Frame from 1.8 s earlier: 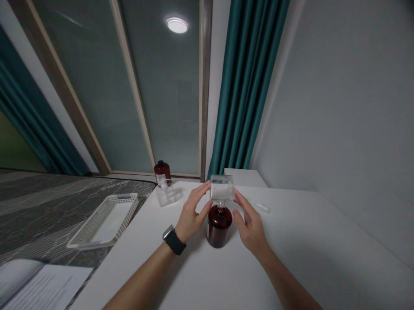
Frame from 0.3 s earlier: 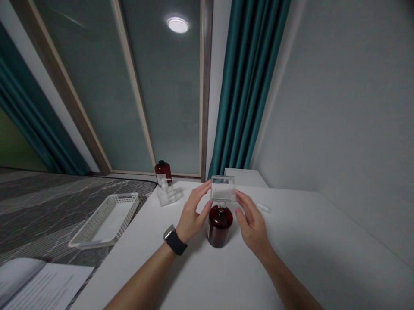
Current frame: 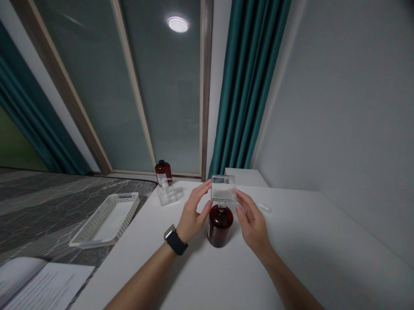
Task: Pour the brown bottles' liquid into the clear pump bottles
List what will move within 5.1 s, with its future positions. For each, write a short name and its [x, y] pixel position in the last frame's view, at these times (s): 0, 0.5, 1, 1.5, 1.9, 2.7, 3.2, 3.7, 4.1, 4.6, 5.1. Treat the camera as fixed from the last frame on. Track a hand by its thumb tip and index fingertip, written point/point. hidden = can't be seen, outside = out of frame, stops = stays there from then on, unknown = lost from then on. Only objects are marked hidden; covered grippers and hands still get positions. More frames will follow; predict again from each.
left hand: [211, 201]/[213, 185] [211, 202]/[213, 185] [211, 202]/[214, 186] [211, 202]/[214, 187] [212, 204]/[213, 188] [213, 204]/[214, 189] [212, 204]/[214, 189] [206, 204]/[214, 190] [207, 209]/[214, 192] unknown
right hand: [237, 207]/[235, 192] [238, 204]/[235, 192] [238, 203]/[234, 191] [237, 202]/[235, 192] [238, 203]/[235, 192] [239, 206]/[237, 194] [239, 207]/[237, 195] [239, 208]/[238, 196] [239, 209]/[239, 197] stops

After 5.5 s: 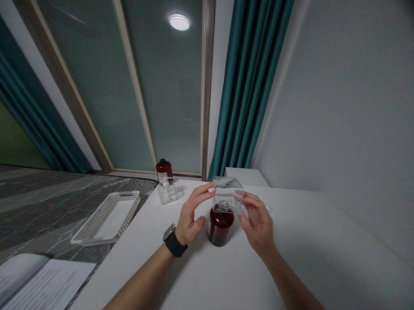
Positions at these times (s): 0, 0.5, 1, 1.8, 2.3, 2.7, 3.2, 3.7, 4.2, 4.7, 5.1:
clear square bottle: [227, 195] [228, 195] [228, 195] [223, 191] [221, 190] [220, 187] [219, 182] [221, 183] [223, 179] stops
uncapped brown bottle: [221, 226] [221, 226] [221, 226] [221, 226] [221, 226] [221, 221] [220, 215] stops
left hand: [207, 220]/[215, 195] [208, 220]/[216, 196] [208, 221]/[217, 197] [212, 203]/[215, 185] [216, 229]/[212, 182] [215, 225]/[211, 180] [215, 217]/[210, 177] [217, 218]/[212, 178] [212, 199]/[212, 176] [213, 199]/[217, 179] [213, 200]/[216, 180]
right hand: [241, 211]/[241, 200] [241, 212]/[242, 201] [241, 211]/[242, 201] [234, 210]/[236, 188] [225, 229]/[233, 189] [224, 225]/[231, 186] [223, 217]/[228, 181] [225, 211]/[230, 181] [235, 198]/[234, 178] [238, 202]/[237, 181] [238, 204]/[238, 184]

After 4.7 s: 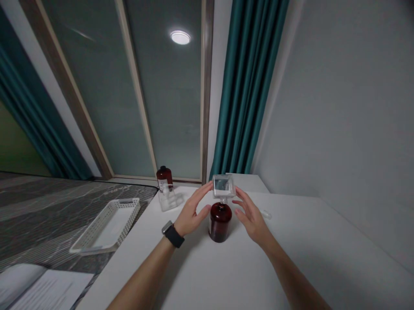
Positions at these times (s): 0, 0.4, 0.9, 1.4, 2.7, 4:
left hand: [212, 206]/[215, 186] [211, 207]/[214, 186] [211, 211]/[213, 189] [210, 214]/[213, 190] [210, 218]/[213, 195] [209, 220]/[213, 197]
right hand: [236, 208]/[235, 188] [236, 210]/[235, 190] [237, 212]/[236, 193] [239, 215]/[237, 195] [243, 218]/[238, 201] [241, 219]/[237, 203]

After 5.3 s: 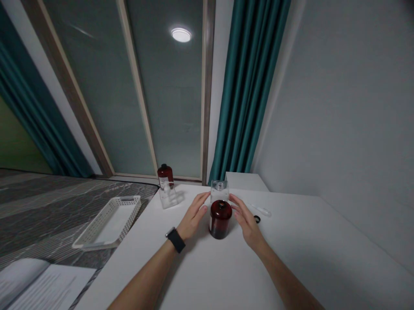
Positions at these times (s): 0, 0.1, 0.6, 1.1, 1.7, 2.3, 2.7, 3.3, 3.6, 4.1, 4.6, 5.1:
clear square bottle: [219, 192] [219, 193] [214, 198] [207, 203] [201, 206] [204, 212] [205, 213] [206, 214] [206, 216] [205, 221] [208, 222] [212, 232]
uncapped brown bottle: [220, 220] [220, 220] [220, 220] [220, 220] [221, 219] [231, 212] stops
white pump head with tube: [263, 211] [263, 211] [263, 211] [263, 211] [263, 211] [263, 211] [265, 211] [267, 211] [267, 209] [261, 212] [242, 224] [229, 232]
left hand: [207, 205]/[213, 193] [207, 205]/[213, 194] [208, 207]/[206, 203] [206, 211]/[205, 203] [203, 212]/[203, 197] [197, 218]/[202, 200] [203, 218]/[203, 202] [203, 219]/[203, 204] [203, 222]/[204, 208] [201, 229]/[202, 210] [206, 235]/[206, 210] [215, 247]/[214, 219]
right hand: [234, 210]/[230, 196] [234, 210]/[230, 196] [229, 212]/[222, 204] [232, 214]/[224, 205] [223, 227]/[225, 200] [233, 217]/[235, 194] [259, 205]/[252, 199] [263, 214]/[263, 209] [264, 212]/[265, 208] [256, 211]/[258, 208] [241, 222]/[238, 218] [226, 232]/[223, 218]

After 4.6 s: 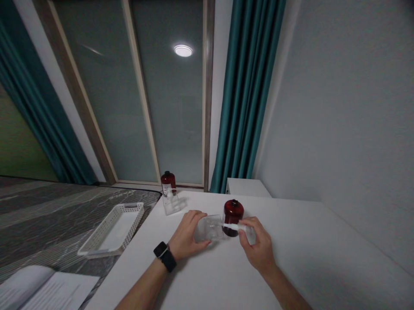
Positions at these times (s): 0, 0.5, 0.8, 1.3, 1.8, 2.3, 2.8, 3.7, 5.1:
clear square bottle: [210, 228] [214, 238] [215, 244] stops
white pump head with tube: [241, 229] [231, 237] [225, 238] [223, 235] stops
left hand: [208, 241]/[208, 217] [217, 253]/[216, 226] [216, 260]/[215, 231] [214, 260]/[215, 235] stops
right hand: [241, 228]/[239, 224] [228, 238]/[224, 224] [224, 241]/[220, 225] [225, 245]/[222, 221] [224, 246]/[222, 219] [224, 246]/[224, 217] [225, 246]/[222, 220] [222, 246]/[224, 217] [220, 243]/[227, 212]

